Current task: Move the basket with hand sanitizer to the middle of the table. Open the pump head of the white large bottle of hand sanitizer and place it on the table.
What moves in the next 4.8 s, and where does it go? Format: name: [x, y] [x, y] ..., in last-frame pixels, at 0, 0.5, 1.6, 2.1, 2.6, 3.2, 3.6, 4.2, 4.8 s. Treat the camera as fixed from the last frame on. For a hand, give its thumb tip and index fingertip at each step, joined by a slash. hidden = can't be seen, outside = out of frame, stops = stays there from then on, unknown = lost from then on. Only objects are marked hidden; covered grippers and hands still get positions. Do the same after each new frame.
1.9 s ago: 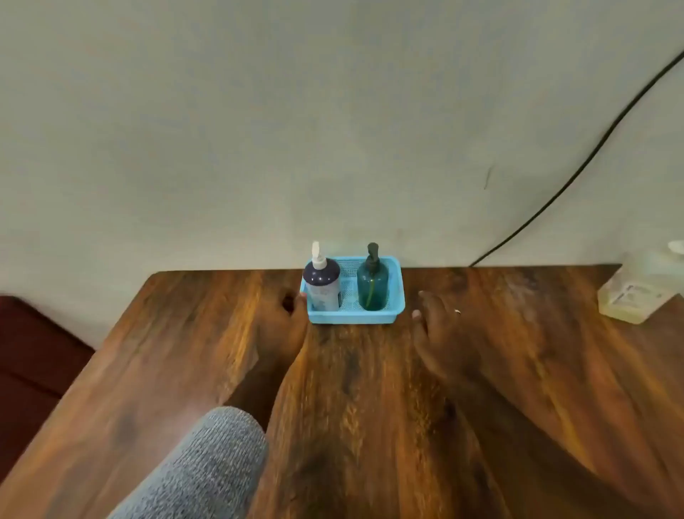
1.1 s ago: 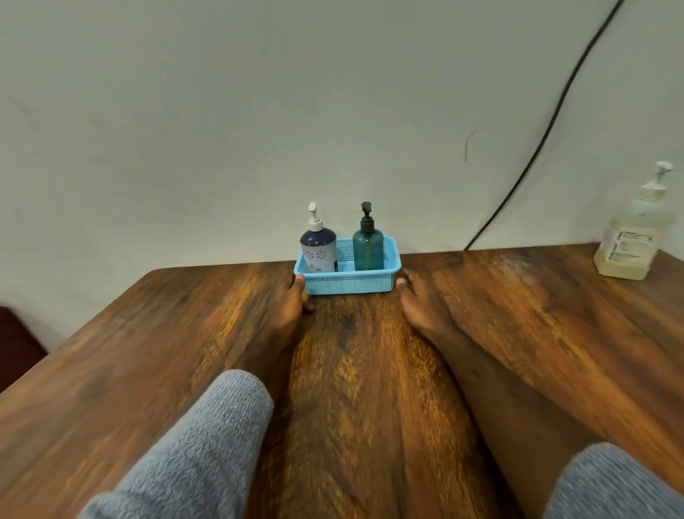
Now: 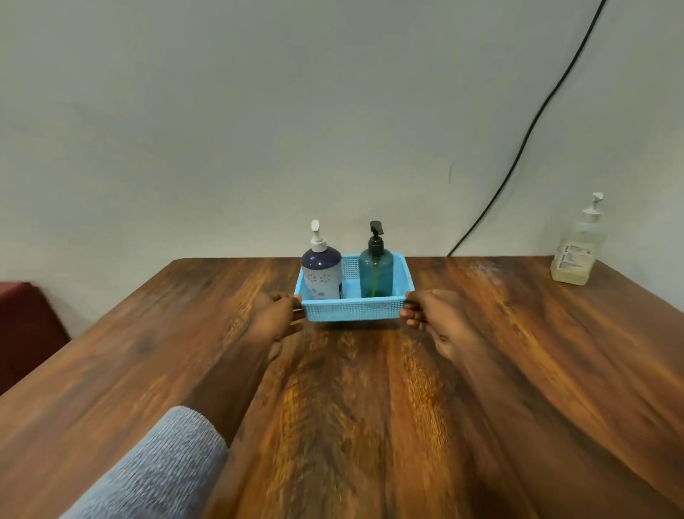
light blue plastic basket: [354, 293] [350, 356] [323, 366] stops
small green bottle: [375, 274] [377, 351] [393, 383] stops
dark green pump head: [376, 235] [377, 296] [434, 339] stops
large white sanitizer bottle: [578, 254] [578, 254] [578, 254] [578, 254] [578, 254] [574, 252] [583, 272] [624, 345] [651, 402]
white pump head with long tube: [593, 208] [593, 208] [593, 208] [593, 208] [593, 208] [594, 208] [604, 223] [663, 281] outside
left hand: [298, 296]/[300, 299] [273, 384]/[274, 387] [511, 313]/[497, 321] [551, 270]/[547, 275] [557, 240]/[553, 244] [540, 243]/[538, 247] [544, 254]/[545, 257] [578, 308]/[570, 314] [620, 403]/[606, 371]
right hand: [408, 296]/[403, 302] [421, 385]/[416, 394] [555, 325]/[560, 334] [625, 278]/[637, 277] [590, 254]/[613, 251] [562, 238]/[600, 236] [570, 256]/[606, 256] [615, 335]/[664, 321] [638, 394]/outside

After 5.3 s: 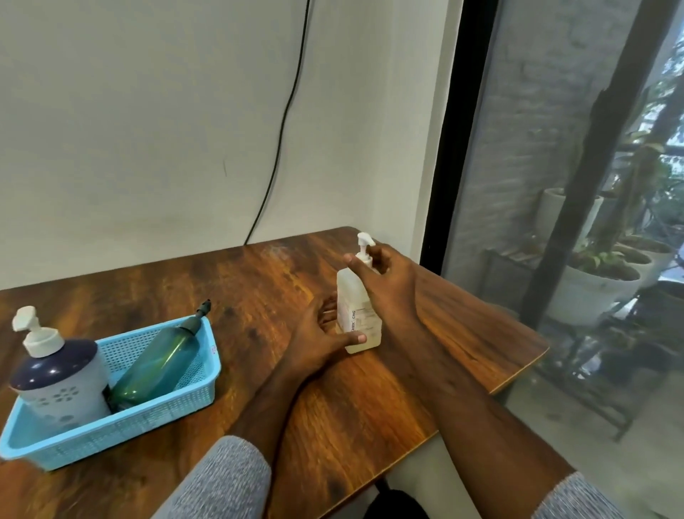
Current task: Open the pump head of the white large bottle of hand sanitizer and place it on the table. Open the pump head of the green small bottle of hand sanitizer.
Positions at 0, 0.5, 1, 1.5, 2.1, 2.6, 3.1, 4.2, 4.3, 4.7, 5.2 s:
white pump head with long tube: [364, 249] [362, 250] [362, 250] [361, 253] [360, 252] [361, 250] [385, 199] [408, 317] [408, 316] [420, 324] [420, 324]
left hand: [368, 337]/[343, 294] [360, 328]/[345, 293] [358, 329]/[345, 295] [356, 330]/[344, 296] [357, 329]/[344, 296] [359, 332]/[344, 295] [358, 323]/[343, 293] unknown
right hand: [349, 254]/[363, 245] [355, 259]/[363, 248] [357, 259]/[374, 250] [374, 258]/[382, 244] [368, 259]/[377, 249] [352, 264]/[373, 250] [374, 210]/[392, 199] [410, 323]/[418, 313] [412, 319]/[419, 309] [371, 279]/[383, 279] [168, 341]/[190, 322]

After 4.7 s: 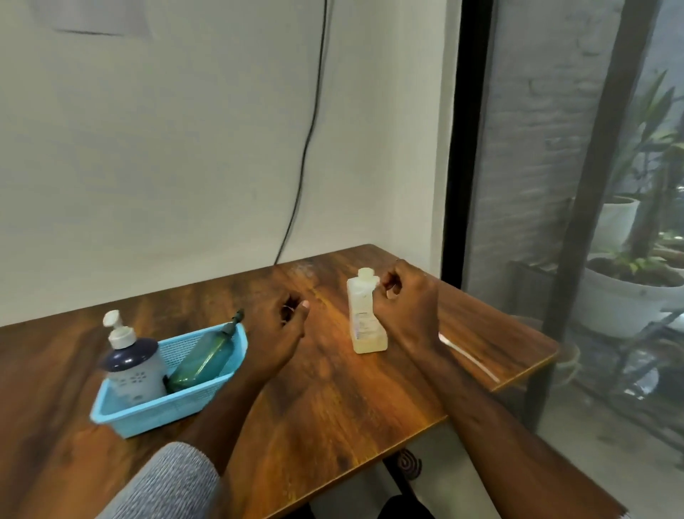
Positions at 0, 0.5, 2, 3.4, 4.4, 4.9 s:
small green bottle: [201, 361] [201, 361] [313, 335] [305, 338] stops
dark green pump head: [233, 322] [233, 322] [330, 293] [311, 295] stops
left hand: [306, 299]/[306, 306] [180, 340]/[185, 342] [316, 358]/[304, 308] [316, 337]/[301, 309] [308, 342]/[302, 315] [308, 342]/[303, 316]
right hand: [372, 285]/[381, 285] [211, 339]/[228, 324] [301, 342]/[317, 302] [296, 305]/[304, 290] [314, 304]/[319, 290] [301, 309]/[318, 287]

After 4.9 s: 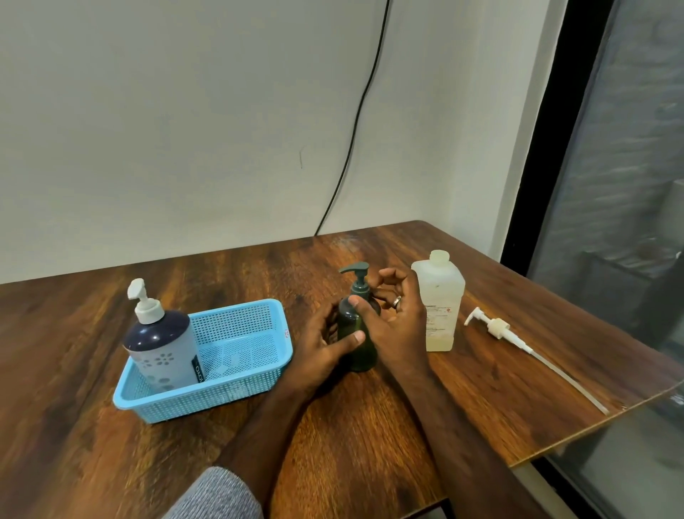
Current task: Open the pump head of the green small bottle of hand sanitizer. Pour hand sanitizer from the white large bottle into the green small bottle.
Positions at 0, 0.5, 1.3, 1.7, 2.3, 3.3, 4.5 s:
small green bottle: [357, 333] [358, 333] [358, 335] [352, 343] [343, 354] [339, 347] [359, 324]
dark green pump head: [359, 277] [367, 277] [367, 278] [366, 272] [373, 220] [363, 322] [397, 346]
left hand: [360, 335]/[354, 302] [366, 336]/[354, 298] [365, 333]/[355, 300] [360, 340]/[351, 308] [359, 360]/[339, 317] [354, 352]/[340, 315] [373, 339]/[351, 297]
right hand: [355, 295]/[378, 271] [356, 294]/[378, 273] [369, 290]/[369, 269] [363, 284]/[365, 265] [365, 228]/[367, 211] [360, 327]/[363, 311] [403, 314]/[448, 275]

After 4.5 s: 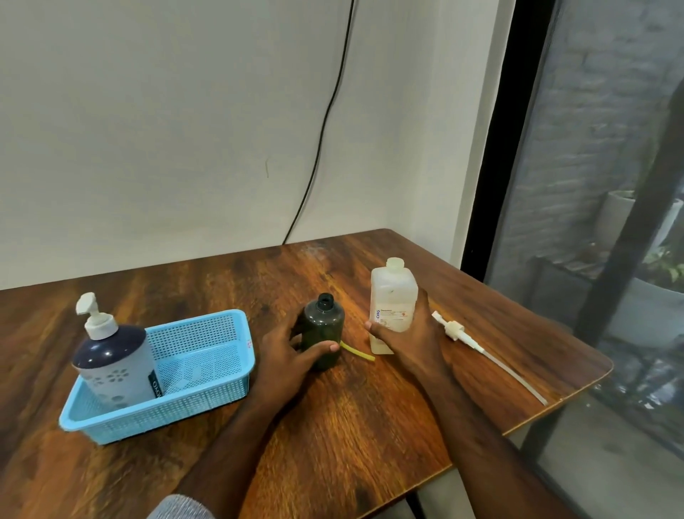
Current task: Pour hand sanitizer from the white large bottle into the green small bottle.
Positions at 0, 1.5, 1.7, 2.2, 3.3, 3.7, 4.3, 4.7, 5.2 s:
large white sanitizer bottle: [392, 306] [378, 302] [378, 305] stops
left hand: [335, 345]/[314, 306] [346, 345]/[330, 305] [341, 346]/[328, 305] [343, 350]/[321, 305] [336, 354]/[324, 314] stops
right hand: [364, 320]/[406, 282] [360, 325]/[388, 280] [360, 329]/[390, 278] [364, 332]/[384, 283] [368, 334]/[383, 286] stops

